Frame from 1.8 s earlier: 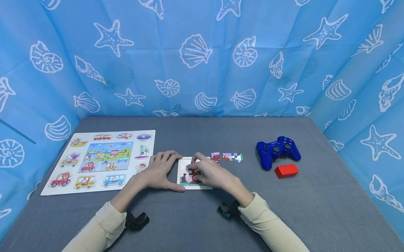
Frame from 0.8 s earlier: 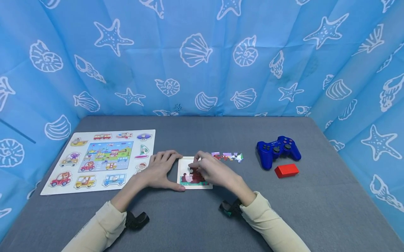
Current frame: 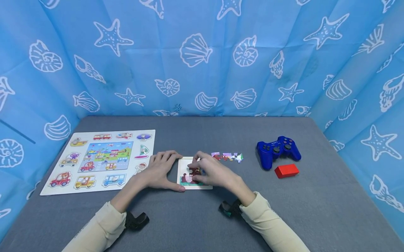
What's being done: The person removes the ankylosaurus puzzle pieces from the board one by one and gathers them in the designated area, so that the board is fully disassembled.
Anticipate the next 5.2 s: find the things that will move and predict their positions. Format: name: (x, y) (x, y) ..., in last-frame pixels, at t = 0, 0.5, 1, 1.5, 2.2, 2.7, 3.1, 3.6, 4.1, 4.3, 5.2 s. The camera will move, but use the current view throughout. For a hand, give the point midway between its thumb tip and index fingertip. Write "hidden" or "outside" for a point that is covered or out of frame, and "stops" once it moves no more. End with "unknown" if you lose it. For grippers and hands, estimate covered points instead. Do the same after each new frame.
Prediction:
brown center jigsaw piece: (195, 171) (196, 171) (213, 167) (229, 167) (230, 168) (229, 166) hidden hidden hidden hidden hidden
right hand: (194, 173) (195, 173) (212, 168) (230, 169) (233, 167) (226, 167) (216, 168) (201, 172) (199, 177) stops

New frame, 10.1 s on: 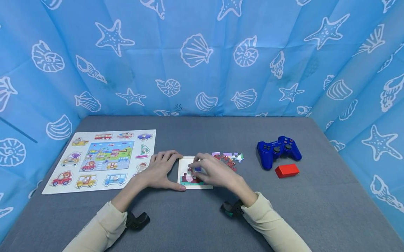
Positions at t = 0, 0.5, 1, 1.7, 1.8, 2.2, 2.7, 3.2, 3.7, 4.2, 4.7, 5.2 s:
blue and brown edge jigsaw piece: (196, 170) (191, 171) (191, 168) (192, 169) (192, 169) (192, 170) (192, 170) (196, 169) (230, 166) (243, 166) stops
right hand: (194, 172) (189, 173) (190, 168) (191, 170) (191, 170) (191, 171) (192, 172) (196, 170) (229, 166) (244, 166) (239, 164) (213, 167)

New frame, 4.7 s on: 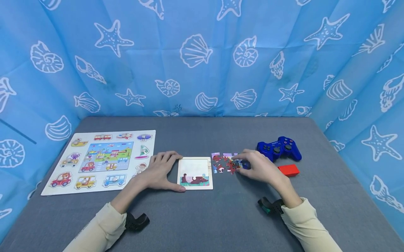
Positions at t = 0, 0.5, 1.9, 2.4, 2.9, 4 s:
right hand: (239, 165) (213, 167) (187, 185) stops

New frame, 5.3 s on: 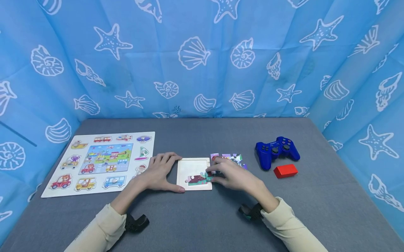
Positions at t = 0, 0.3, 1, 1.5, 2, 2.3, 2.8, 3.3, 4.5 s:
green and pink corner jigsaw piece: (211, 175) (219, 179) stops
right hand: (213, 177) (222, 181) (220, 183) (203, 182) (193, 186) stops

